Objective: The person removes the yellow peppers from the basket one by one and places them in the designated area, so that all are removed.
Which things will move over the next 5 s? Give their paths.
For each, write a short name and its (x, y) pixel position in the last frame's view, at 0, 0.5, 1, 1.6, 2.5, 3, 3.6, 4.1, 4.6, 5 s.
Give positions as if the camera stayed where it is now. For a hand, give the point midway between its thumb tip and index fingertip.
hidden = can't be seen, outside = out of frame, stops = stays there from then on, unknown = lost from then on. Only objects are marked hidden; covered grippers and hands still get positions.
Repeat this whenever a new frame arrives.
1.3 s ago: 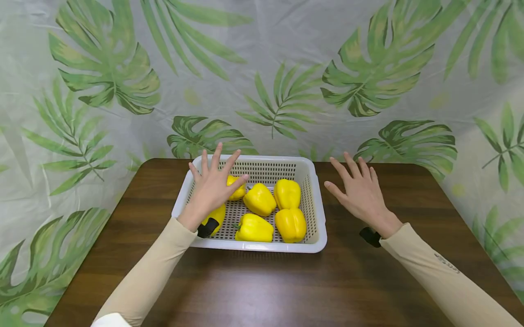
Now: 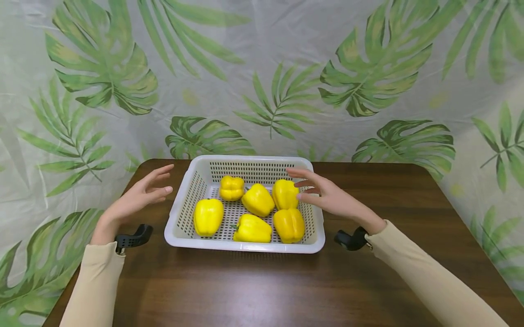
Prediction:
yellow bell pepper: (253, 230) (253, 230) (253, 230) (253, 230) (252, 230) (251, 228) (258, 214) (270, 204) (283, 193) (298, 183)
left hand: (178, 177) (191, 185) (198, 186) stops
right hand: (295, 183) (278, 189) (267, 199) (258, 211) (250, 223) (250, 218) (261, 203) (274, 192) (289, 180) (306, 170)

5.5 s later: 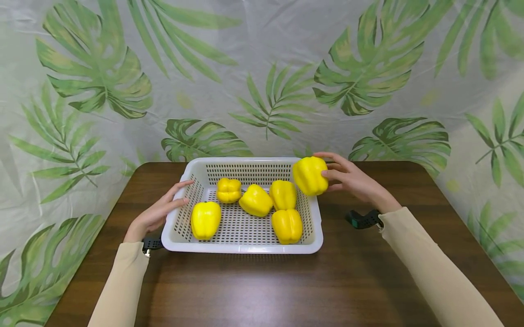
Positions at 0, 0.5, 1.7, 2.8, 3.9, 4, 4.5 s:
yellow bell pepper: (310, 176) (326, 173) (336, 187) (331, 190) stops
right hand: (320, 163) (337, 161) (345, 176) (340, 180) (344, 168) (343, 167) (325, 164)

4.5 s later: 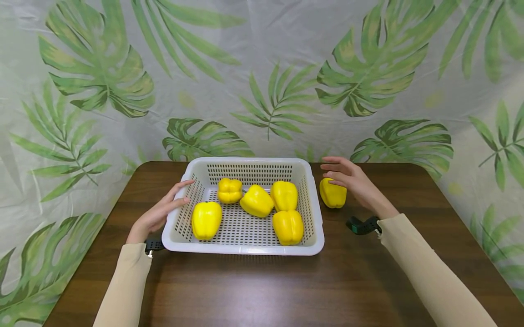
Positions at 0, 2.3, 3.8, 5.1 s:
yellow bell pepper: (256, 202) (253, 204) (250, 207) (274, 189)
right hand: (327, 166) (258, 194) (254, 198) (281, 179)

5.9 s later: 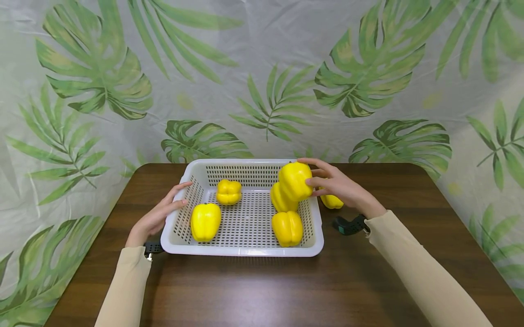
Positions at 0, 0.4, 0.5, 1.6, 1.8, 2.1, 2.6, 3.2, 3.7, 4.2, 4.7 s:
yellow bell pepper: (296, 181) (307, 176) (313, 175) (348, 178) (356, 181) (361, 183) (362, 189) (360, 192) stops
right hand: (305, 170) (317, 166) (323, 165) (359, 168) (367, 170) (372, 174) (371, 179) (367, 181) (367, 182) (373, 177) (371, 171)

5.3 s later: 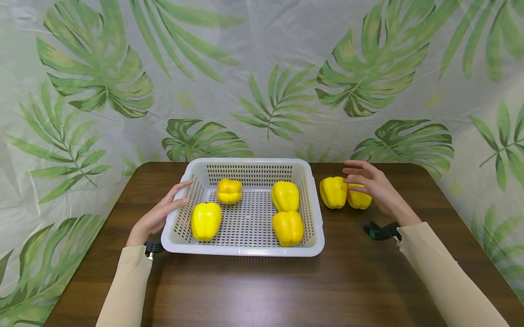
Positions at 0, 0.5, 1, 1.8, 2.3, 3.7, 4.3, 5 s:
yellow bell pepper: (285, 196) (285, 196) (285, 196) (285, 196) (280, 195) (273, 196) (271, 195) (272, 188)
right hand: (348, 168) (321, 170) (295, 174) (281, 178) (278, 180) (275, 189) (275, 187) (276, 180)

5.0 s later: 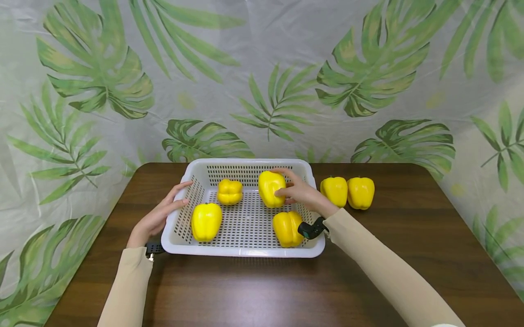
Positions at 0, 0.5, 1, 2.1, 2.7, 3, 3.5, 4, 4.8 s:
yellow bell pepper: (272, 189) (278, 184) (294, 181) (331, 179) (353, 180) (360, 181) (372, 182) (387, 183) (393, 191)
right hand: (277, 181) (284, 174) (301, 172) (341, 169) (362, 170) (370, 171) (382, 173) (396, 173) (400, 181)

